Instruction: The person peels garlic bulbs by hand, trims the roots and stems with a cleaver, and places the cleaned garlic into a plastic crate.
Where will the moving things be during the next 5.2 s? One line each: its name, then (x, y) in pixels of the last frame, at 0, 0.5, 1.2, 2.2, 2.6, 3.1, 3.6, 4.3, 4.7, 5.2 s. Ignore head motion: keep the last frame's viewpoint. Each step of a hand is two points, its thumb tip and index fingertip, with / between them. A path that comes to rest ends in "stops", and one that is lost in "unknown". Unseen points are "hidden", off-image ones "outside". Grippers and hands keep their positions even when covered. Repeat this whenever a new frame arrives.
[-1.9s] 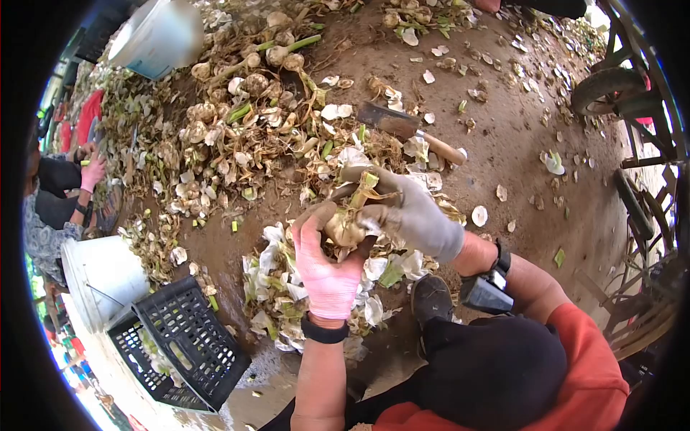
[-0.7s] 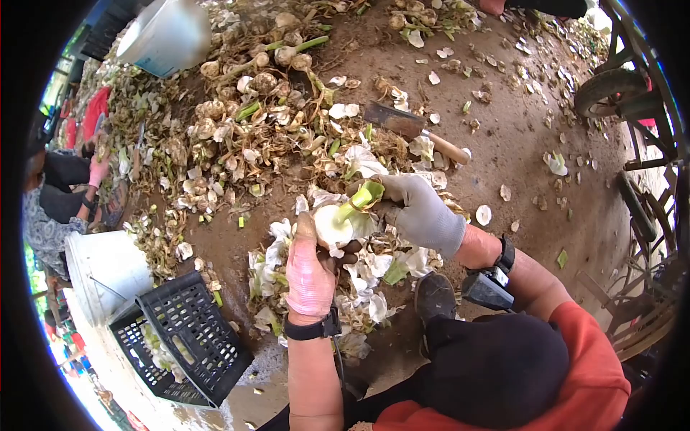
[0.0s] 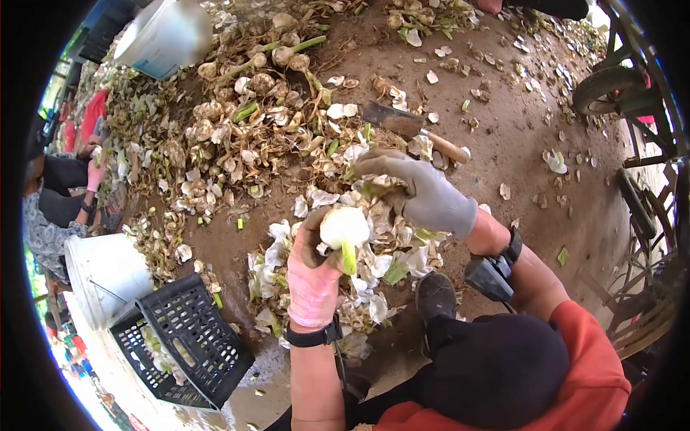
garlic bulb with green stem: (344, 227) (335, 227) (354, 239) (339, 255) (337, 251) (152, 359) hidden hidden hidden hidden
small garlic bulb: hidden (299, 233) (299, 233) (299, 233) (299, 233) (299, 233) (299, 233) (334, 228) stops
left hand: (352, 245)/(327, 211) (325, 238)/(332, 212) (340, 255)/(346, 219) (346, 263)/(341, 236) (347, 271)/(330, 236) (151, 352)/(138, 338) (306, 255)/(291, 232) (351, 243)/(322, 214) stops
right hand: (380, 180)/(364, 163) (371, 218)/(367, 211) (366, 214)/(356, 205) (362, 241)/(352, 233) (371, 208)/(344, 195) (316, 233)/(305, 227) (341, 223)/(327, 214) (337, 220)/(329, 209) (339, 223)/(331, 215) (349, 217)/(344, 214)

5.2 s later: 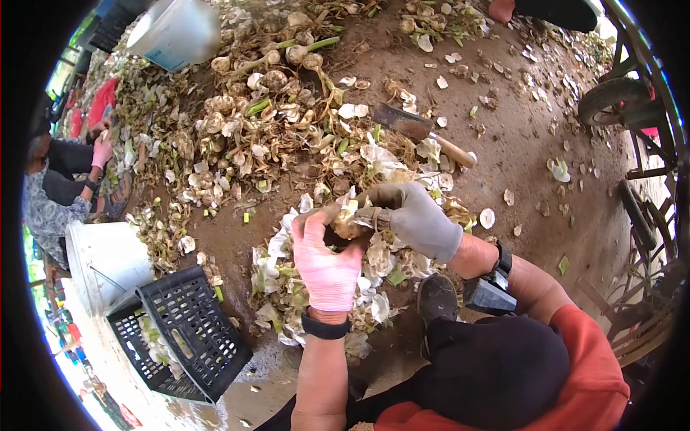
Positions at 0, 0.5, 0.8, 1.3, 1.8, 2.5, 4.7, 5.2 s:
left hand: (360, 236)/(336, 209) (367, 242)/(345, 214) (356, 234)/(331, 203) (357, 241)/(339, 218) (333, 238)/(336, 203) (359, 234)/(338, 206) (153, 264)/(157, 246) (229, 109)/(201, 102)
right hand: (359, 212)/(353, 210) (370, 212)/(368, 213) (378, 201)/(364, 199) (374, 217)/(369, 210) (386, 200)/(371, 193) (368, 218)/(363, 209) (340, 181)/(329, 177) (347, 191)/(337, 179)

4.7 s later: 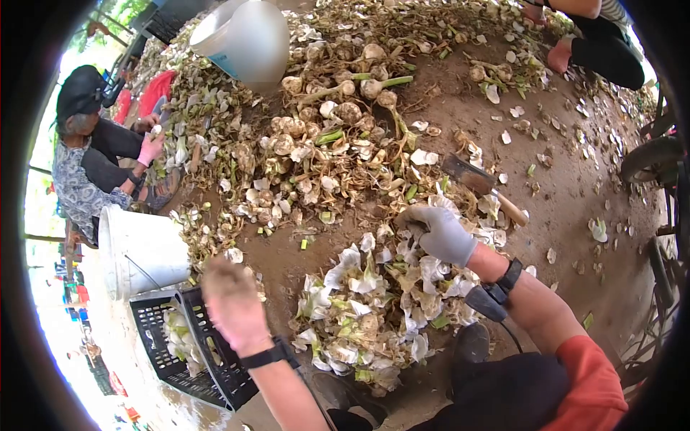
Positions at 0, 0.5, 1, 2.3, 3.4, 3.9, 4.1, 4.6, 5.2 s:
cleaver with wooden handle: (470, 175) (470, 175) (470, 175) (514, 179) (452, 212) (417, 254) (406, 283) (405, 295) (450, 222)
garlic bulb with green stem: hidden hidden (327, 141) (411, 223) (431, 235) (432, 243) (426, 251) (429, 263) (365, 266)
left hand: (207, 278)/(211, 260) (302, 135)/(272, 121) (335, 134)/(308, 125) (413, 216)/(409, 207) (412, 245)/(405, 232) (438, 274)/(426, 241) (433, 282)/(402, 233) (446, 284)/(424, 243) (340, 245)/(306, 231)
right hand: (410, 230)/(400, 223) (411, 237)/(403, 224) (406, 230)/(399, 218) (502, 228)/(499, 221) (461, 258)/(471, 250) (465, 270)/(471, 249) (464, 283)/(468, 260) (456, 265)/(458, 248) (467, 246)/(474, 235)

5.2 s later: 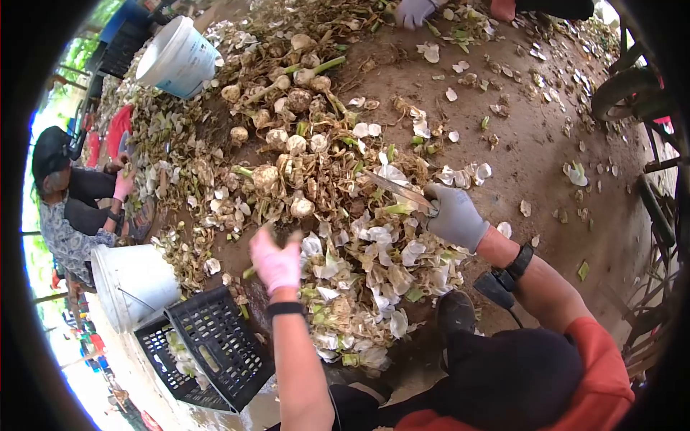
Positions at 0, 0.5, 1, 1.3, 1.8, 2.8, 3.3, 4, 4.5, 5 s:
cleaver with wooden handle: (397, 192) (373, 223) (395, 213) (397, 214) (356, 278) (401, 183) (393, 188) (345, 275) (403, 172) (379, 242)
garlic bulb with green stem: (285, 244) (252, 243) stops
garlic bulb with dry stem: (302, 207) (344, 236) (356, 235) (335, 230) (362, 237) (258, 260) (231, 266) stops
large garlic bulb: (265, 177) (265, 177) (265, 177) (265, 177) (265, 177) (265, 177) (296, 210) (349, 231) (364, 245) (322, 232)
left hand: (295, 236)/(262, 229) (365, 234)/(348, 216) (379, 244)/(351, 214) (366, 237)/(330, 208) (391, 247)/(356, 211) (270, 216)/(248, 200) (315, 216)/(286, 196) (375, 240)/(336, 203) (398, 248)/(351, 220) (305, 226)/(325, 213)
right hand: (418, 213)/(425, 201) (404, 233)/(412, 216) (426, 227)/(434, 215) (425, 237)/(430, 224) (410, 259)/(405, 240) (416, 204)/(425, 194) (405, 221)/(416, 208) (400, 255)/(395, 232) (431, 188)/(435, 178) (408, 235)/(416, 221)

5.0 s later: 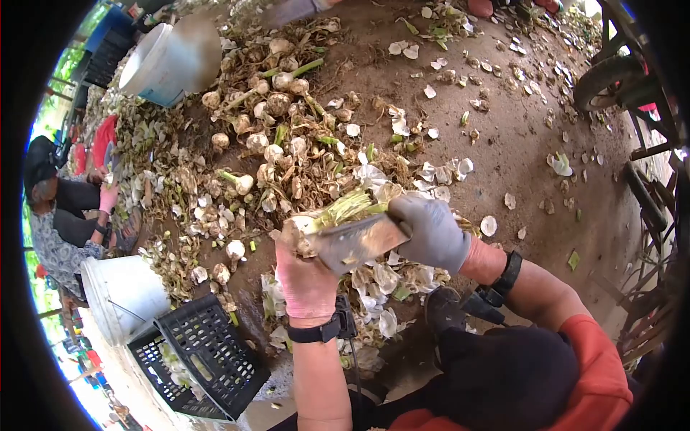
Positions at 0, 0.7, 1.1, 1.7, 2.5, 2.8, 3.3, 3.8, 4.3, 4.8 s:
cleaver with wooden handle: (360, 241) (363, 208) (330, 252) (369, 182) (331, 215) (321, 264) (379, 185) (361, 251) (389, 176) (372, 191)
large garlic bulb: (303, 234) (312, 243) (311, 243) (211, 251) stops
brownish garlic bulb: (266, 175) (266, 175) (266, 175) (242, 185) (331, 193) (328, 222) (348, 246) (301, 230) (273, 244) hidden
brownish garlic bulb: (274, 153) (274, 153) (274, 153) (274, 153) (274, 153) (274, 153) (274, 153) (274, 153) (274, 153) (289, 177)
left hand: (285, 228)/(304, 215) (285, 232)/(320, 223) (293, 233)/(333, 227) (248, 177)/(242, 175) (332, 219)/(317, 188) (356, 239)/(327, 207) (380, 253)/(352, 225) (313, 233)/(316, 217) (271, 237)/(278, 228) (272, 179)/(267, 160)
right hand: (389, 233)/(396, 218) (387, 218)/(393, 204) (367, 224)/(359, 206) (386, 199)/(394, 189) (370, 220)/(376, 198) (377, 247)/(373, 226) (407, 198)/(412, 187) (389, 241)/(394, 223) (409, 194)/(415, 185) (394, 206)/(399, 196)

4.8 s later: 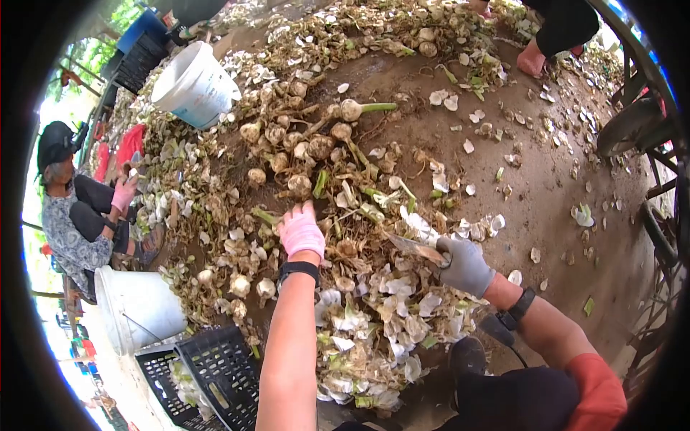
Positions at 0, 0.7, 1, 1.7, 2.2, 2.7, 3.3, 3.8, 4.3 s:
cleaver with wooden handle: (413, 248) (371, 293) (371, 336) (416, 250) (401, 290) (367, 304) (397, 260) (389, 252) (363, 293)
brownish garlic bulb: (337, 246) (363, 274) (385, 306) (376, 289) (354, 295) (343, 289) (262, 293) (276, 289) (296, 282)
garlic bulb with green stem: (279, 226) (279, 226) (279, 226) (279, 226) (279, 226) (279, 226) (279, 226) (276, 226) (359, 266)
left hand: (311, 224)/(307, 205) (388, 286)/(358, 255) (404, 303)/(371, 271) (402, 292)/(368, 265) (352, 295)/(363, 282) (342, 294)/(351, 277) (275, 290)/(244, 284) (278, 235)/(267, 221) (369, 287)/(353, 257)
right hand: (432, 263)/(438, 253) (414, 290)/(416, 271) (416, 313)/(413, 292) (441, 265)/(447, 254) (423, 283)/(424, 268) (404, 289)/(400, 273) (416, 267)/(420, 252) (409, 261)/(414, 250) (401, 294)/(404, 273)

